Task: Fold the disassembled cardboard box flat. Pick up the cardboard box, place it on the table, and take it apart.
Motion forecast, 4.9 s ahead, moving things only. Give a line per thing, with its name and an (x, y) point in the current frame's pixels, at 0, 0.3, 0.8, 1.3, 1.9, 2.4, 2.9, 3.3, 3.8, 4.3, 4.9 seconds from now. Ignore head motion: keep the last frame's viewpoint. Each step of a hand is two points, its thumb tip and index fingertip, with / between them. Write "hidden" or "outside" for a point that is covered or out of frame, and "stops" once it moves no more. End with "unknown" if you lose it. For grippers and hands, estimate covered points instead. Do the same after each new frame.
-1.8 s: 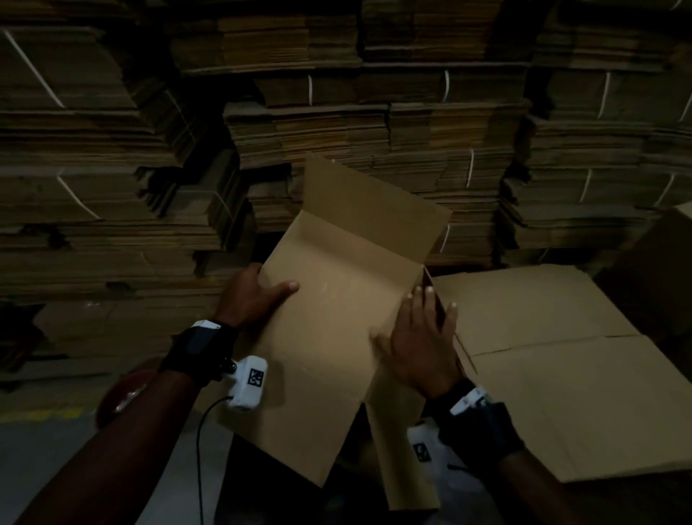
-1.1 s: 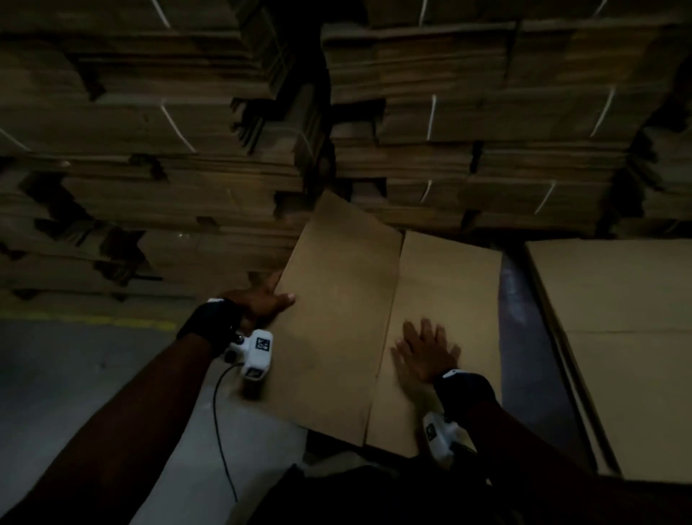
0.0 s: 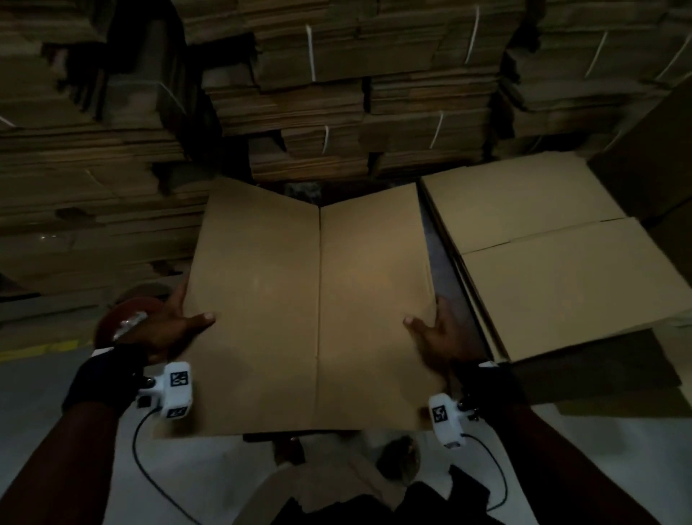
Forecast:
flattened brown cardboard box: (319, 314) (375, 289) (502, 273) (523, 260) (528, 249) (526, 250) (513, 240) stops
left hand: (216, 312)/(200, 275) (298, 266)/(275, 207) (464, 196)/(452, 166) (497, 177)/(471, 174) (499, 170)/(489, 164) (499, 175)/(480, 164) (563, 246)/(561, 236) outside outside outside outside
right hand: (406, 318)/(418, 296) (485, 306)/(499, 286) (631, 332)/(652, 325) (608, 313)/(626, 333) (576, 310)/(612, 342) (583, 312)/(618, 343) (630, 341)/(657, 364) outside outside outside outside

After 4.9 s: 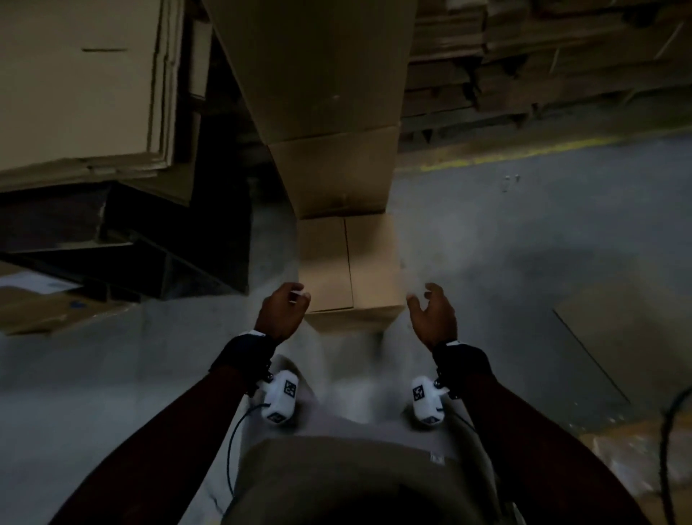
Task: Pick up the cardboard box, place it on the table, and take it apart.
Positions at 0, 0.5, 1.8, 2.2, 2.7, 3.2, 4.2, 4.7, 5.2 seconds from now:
small brown cardboard box: (349, 271) (349, 267) outside outside outside outside outside outside outside
left hand: (308, 296)/(303, 289) (319, 282)/(303, 271) outside outside outside outside outside outside outside
right hand: (408, 296)/(424, 287) (379, 286)/(404, 264) outside outside outside outside outside outside outside

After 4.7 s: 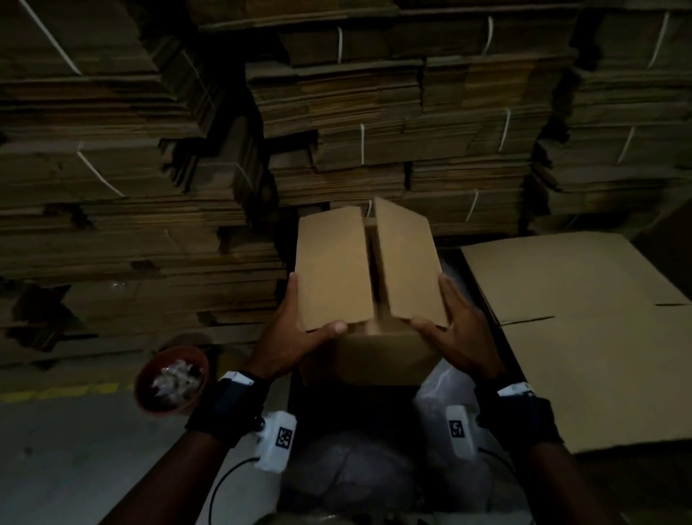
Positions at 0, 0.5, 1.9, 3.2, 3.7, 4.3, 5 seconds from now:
small brown cardboard box: (370, 292) (371, 296) (373, 284) (370, 291) (374, 283) stops
left hand: (344, 323)/(293, 268) (246, 309)/(222, 303) (317, 247)/(311, 235) (311, 215)/(294, 244) (325, 305)/(282, 271) (348, 330)/(306, 281) (319, 346)/(280, 333)
right hand: (412, 315)/(441, 272) (516, 313)/(564, 300) (424, 328)/(416, 320) (382, 294)/(384, 299) (468, 268)/(476, 255) (432, 327)/(454, 262) (329, 317)/(316, 308)

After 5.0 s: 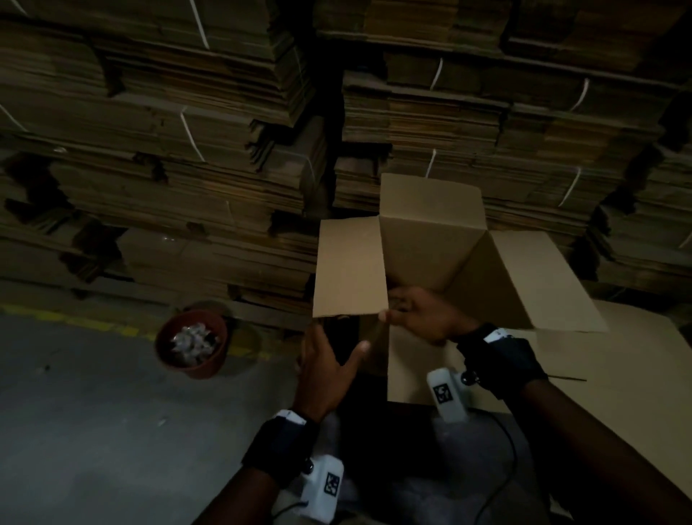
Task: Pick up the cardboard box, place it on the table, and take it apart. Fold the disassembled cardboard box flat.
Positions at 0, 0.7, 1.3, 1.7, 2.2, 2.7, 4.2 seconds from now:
small brown cardboard box: (432, 292) (430, 300) (420, 317) (421, 317) (448, 278) (429, 317) (425, 333)
strip of clear packing tape: hidden hidden (404, 332) (404, 332) (404, 332) (404, 332) (453, 293)
left hand: (365, 340)/(325, 319) (386, 314)/(354, 257) (372, 291)/(345, 281) (347, 296)/(350, 286) (375, 248)/(371, 216) (379, 254)/(369, 226) (439, 290)/(433, 292)
right hand: (381, 316)/(370, 304) (518, 314)/(498, 313) (466, 338)/(483, 319) (479, 371)/(472, 345) (526, 314)/(539, 289) (516, 287)/(516, 267) (472, 304)/(496, 288)

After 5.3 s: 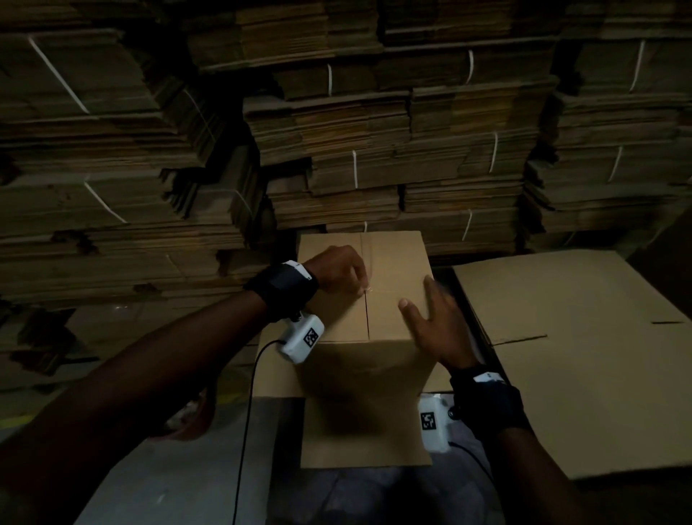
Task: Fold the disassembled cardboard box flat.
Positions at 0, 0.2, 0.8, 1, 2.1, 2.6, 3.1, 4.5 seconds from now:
small brown cardboard box: (362, 341) (363, 342) (360, 348) (358, 350) (352, 351) (353, 343) (378, 323) hidden
strip of clear packing tape: (365, 276) (367, 261) (363, 244) (363, 240) (338, 220) (321, 294) (170, 452) hidden
left hand: (356, 292)/(362, 289) (363, 267)/(359, 259) (365, 241)/(363, 245) (366, 252)/(369, 238) (339, 200)/(338, 208) (318, 283)/(326, 295) (190, 436)/(192, 428) (120, 372)/(116, 364)
right hand: (403, 298)/(426, 273) (403, 298)/(427, 274) (403, 299)/(428, 274) (402, 298)/(430, 273) (400, 296)/(430, 271) (401, 298)/(428, 275) (250, 381)/(264, 350) (135, 357)/(142, 360)

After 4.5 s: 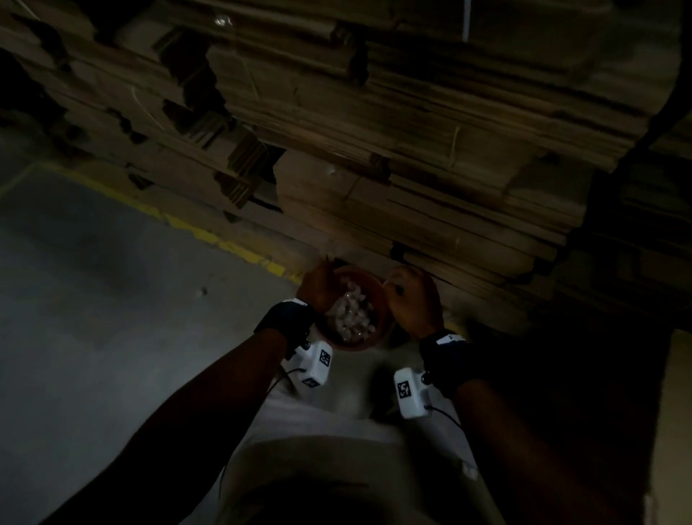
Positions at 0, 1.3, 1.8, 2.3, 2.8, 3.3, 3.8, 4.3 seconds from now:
left hand: (350, 284)/(342, 265) (429, 381)/(434, 376) unknown
right hand: (388, 283)/(386, 285) (569, 397)/(549, 358) unknown

